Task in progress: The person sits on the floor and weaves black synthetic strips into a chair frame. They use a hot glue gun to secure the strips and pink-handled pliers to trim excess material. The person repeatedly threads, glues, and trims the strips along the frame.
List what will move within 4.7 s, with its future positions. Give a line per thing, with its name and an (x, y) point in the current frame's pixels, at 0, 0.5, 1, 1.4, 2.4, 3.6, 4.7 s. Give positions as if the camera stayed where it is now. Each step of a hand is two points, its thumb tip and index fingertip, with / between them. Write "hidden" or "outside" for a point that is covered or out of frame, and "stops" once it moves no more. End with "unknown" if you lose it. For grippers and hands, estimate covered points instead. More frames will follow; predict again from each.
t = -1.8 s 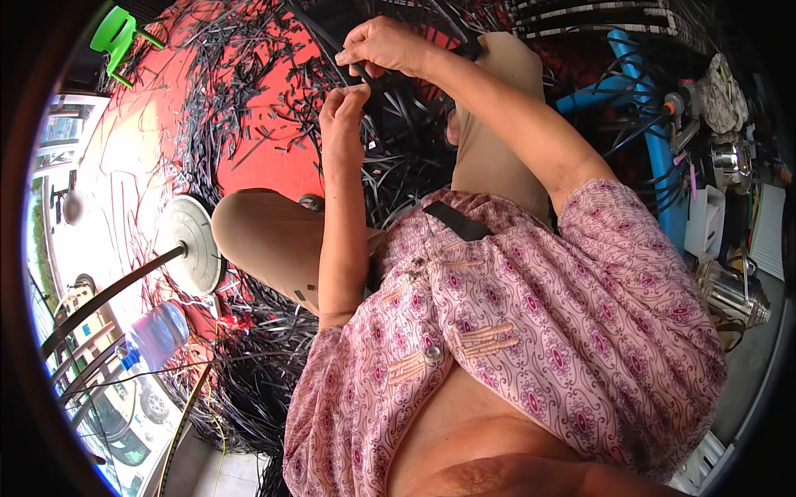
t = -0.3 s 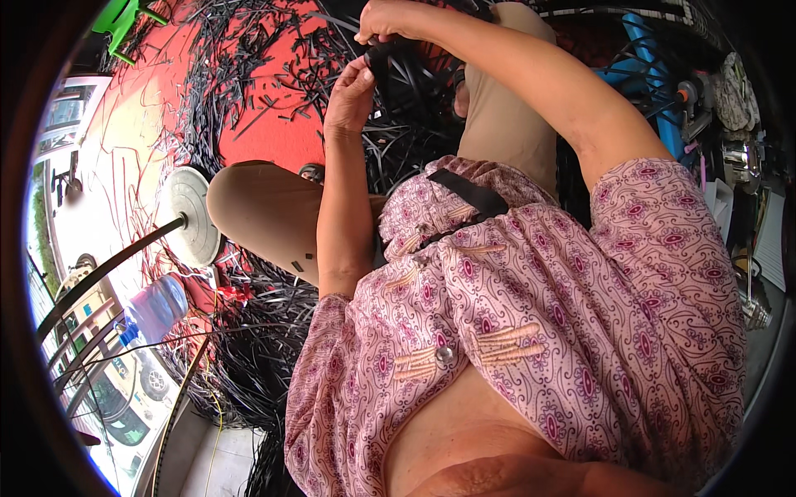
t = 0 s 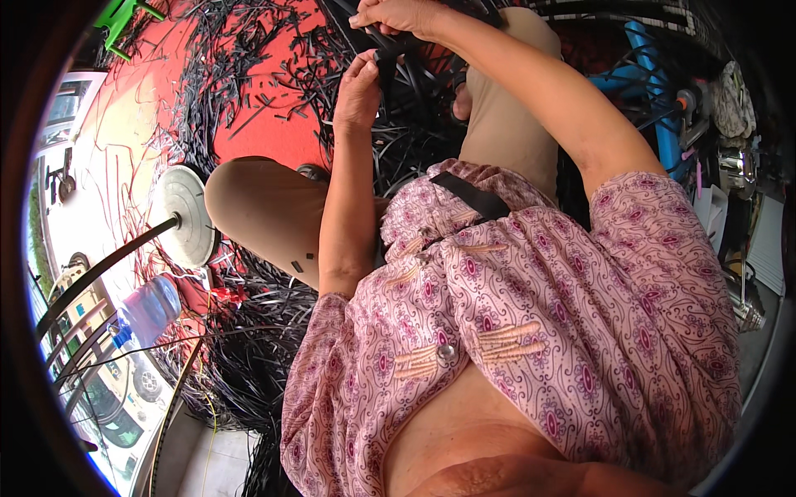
black synthetic weaving strip: (379, 45) (382, 40) (373, 38) (378, 32) (393, 37) (381, 31) (390, 32)
left hand: (374, 64)/(382, 52) (374, 55)/(387, 46) (366, 55)/(380, 47) (371, 48)/(374, 40) (379, 45)/(373, 38) (378, 48)/(368, 42) (388, 47)/(372, 43)
right hand: (349, 22)/(359, 28) (356, 6)/(363, 16) (345, 11)/(349, 20) (357, 6)/(361, 17) outside/(371, 11) outside/(360, 11) (365, 3)/(379, 14)

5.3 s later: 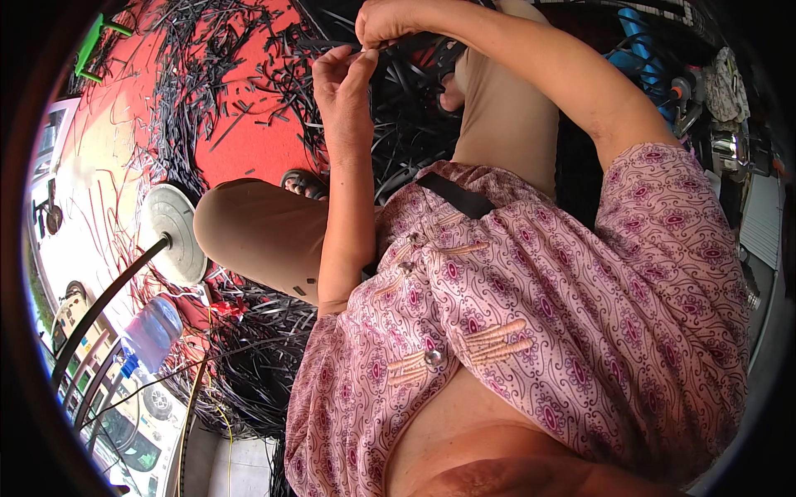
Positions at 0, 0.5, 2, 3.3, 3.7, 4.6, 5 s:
black partly woven chair frame: (400, 56) (404, 60) (382, 15) (396, 51) (399, 22) outside (385, 48)
black synthetic weaving strip: (368, 50) (368, 42) (378, 49) (367, 18) (385, 60) (379, 20) (361, 25)
left hand: (366, 53)/(347, 49) (385, 54)/(362, 32) (385, 57)/(359, 25) (373, 54)/(356, 21) (379, 51)/(369, 21) (388, 50)/(358, 16) (391, 47)/(351, 14)
right hand: (367, 58)/(371, 55) (341, 58)/(358, 44) (387, 50)/(391, 66) (351, 0)/outside (385, 77)/(396, 72) (391, 13)/(388, 14) (357, 26)/(364, 25)

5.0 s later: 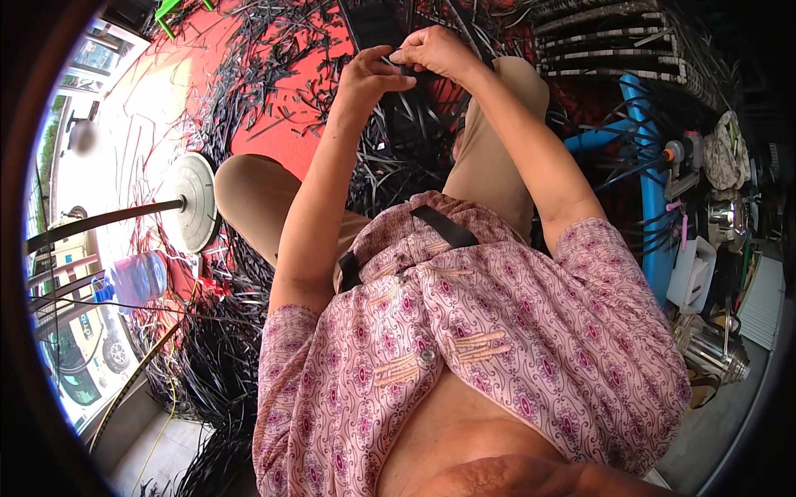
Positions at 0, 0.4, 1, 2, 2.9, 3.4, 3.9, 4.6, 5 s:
black partly woven chair frame: (408, 84) (405, 84) (407, 84) (414, 85) (422, 65) (406, 83) (402, 83) (391, 65) (395, 57)
black synthetic weaving strip: (393, 61) (385, 74) (388, 74) (401, 59) (351, 46) (354, 67) (361, 70) (368, 83) (374, 81)
gray pneumatic staple gun: (687, 155) (687, 155) (687, 155) (687, 155) (687, 155) (687, 154) (720, 175) (425, 194) (405, 182)
left hand: (411, 83)/(389, 51) (399, 100)/(364, 56) (401, 96)/(359, 55) (401, 67)/(400, 57) (347, 41)/(352, 36) (350, 77)/(356, 67) (357, 77)/(364, 68) (367, 70)/(373, 59) (371, 70)/(377, 55)
right hand: (389, 61)/(396, 62) (393, 74)/(400, 72) (387, 73)/(396, 70) (391, 53)/(394, 52) (680, 154)/(695, 163) (676, 136)/(679, 142) (715, 170)/(723, 168) (483, 210)/(458, 158) (468, 206)/(436, 153)

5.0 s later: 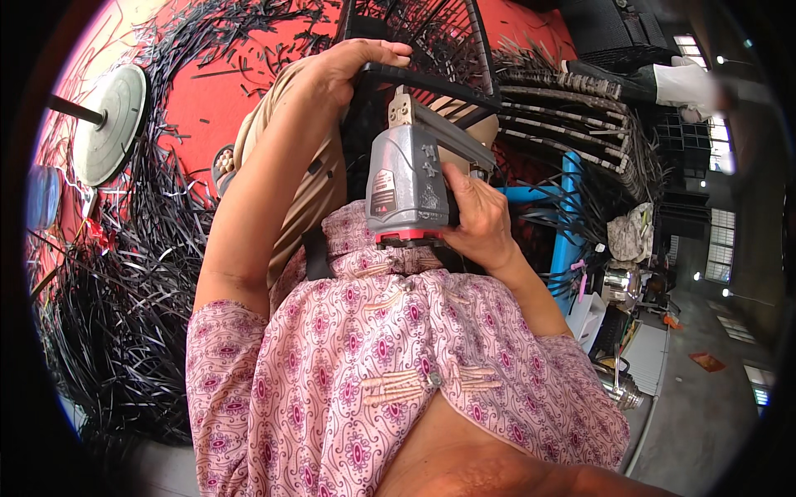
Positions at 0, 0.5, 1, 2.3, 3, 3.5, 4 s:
black partly woven chair frame: (425, 60) (425, 62) (423, 63) (422, 54) (422, 62) (445, 66) (421, 71)
black synthetic weaving strip: (392, 70) (392, 70) (390, 70) (375, 46) (367, 55) hidden hidden
gray pneumatic staple gun: (413, 174) (409, 169) (405, 169) (597, 219) stops
pink-handled snips: (581, 273) (581, 273) (581, 273) (581, 273) (580, 283) (625, 283) (647, 207)
left hand: (399, 58)/(408, 49) (401, 61)/(409, 50) (400, 60)/(407, 49) (383, 76)/(376, 66) (377, 65)/(381, 60) (406, 87)/(408, 67) (552, 166)/(540, 109)
right hand: (434, 218)/(441, 159) (432, 214)/(439, 154) (427, 209)/(437, 153) (598, 203)/(605, 215) (571, 260)/(573, 263) (615, 274)/(625, 282) (618, 222)/(627, 186)

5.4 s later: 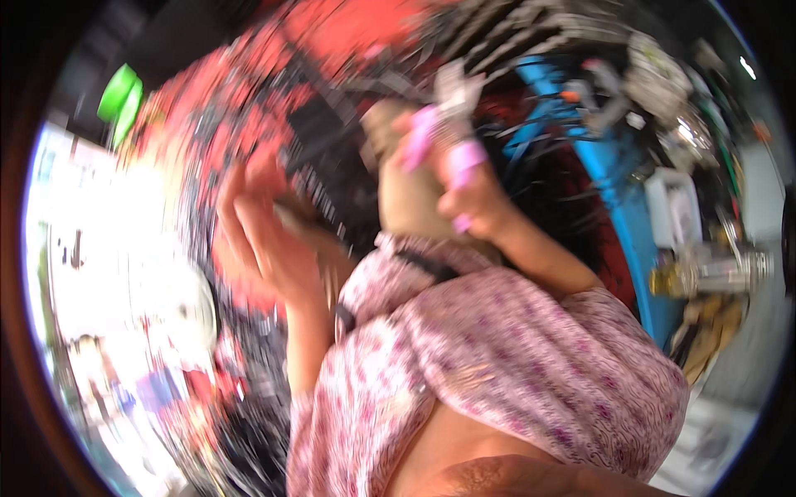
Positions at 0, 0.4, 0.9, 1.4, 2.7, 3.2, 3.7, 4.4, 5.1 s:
black partly woven chair frame: (326, 143) (326, 143) (326, 143) (326, 143) (313, 188) (322, 186) (315, 164) (310, 129) (288, 125)
pink-handled snips: (448, 130) (334, 153) (303, 165) (303, 162) (619, 137) stops
left hand: (234, 208)/(235, 172) (223, 202)/(205, 188) (255, 173)/(244, 148) (252, 172)/(242, 150) (206, 80)/(215, 85) unknown
right hand: (426, 207)/(394, 126) (361, 177)/(335, 115) (333, 171)/(297, 135) (334, 155)/(305, 136) (421, 118)/(414, 107) (315, 184)/(318, 146) (313, 200)/(321, 205) (356, 241)/(351, 241) (285, 160)/(298, 170)

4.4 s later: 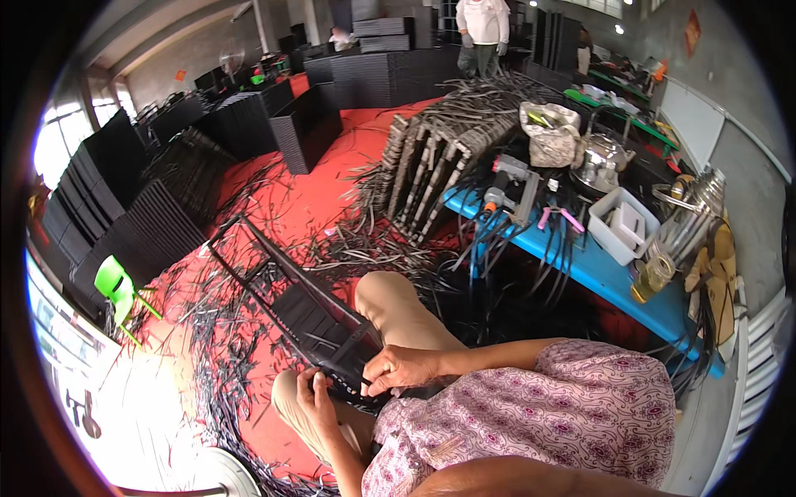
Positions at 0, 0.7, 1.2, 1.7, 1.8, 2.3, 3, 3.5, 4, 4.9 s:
black partly woven chair frame: (308, 317) (288, 316) (307, 306) (313, 310) (323, 311) (314, 321) (295, 314) (300, 326) stops
left hand: (320, 374)/(320, 372) (331, 378)/(324, 380) (322, 380)/(316, 381) (318, 380)/(313, 379) (317, 377)/(312, 376) (285, 386)/(287, 386) (285, 385)/(268, 375) (283, 384)/(176, 275) (279, 389)/(176, 288) (288, 429)/(282, 418)
right hand: (371, 395)/(368, 396) (295, 345)/(308, 351) (292, 344)/(307, 351) (291, 344)/(302, 351) (287, 344)/(299, 350) (260, 368)/(268, 360) (281, 368)/(287, 355) (373, 295)/(344, 155) (381, 299)/(352, 157) (377, 376)/(375, 378)

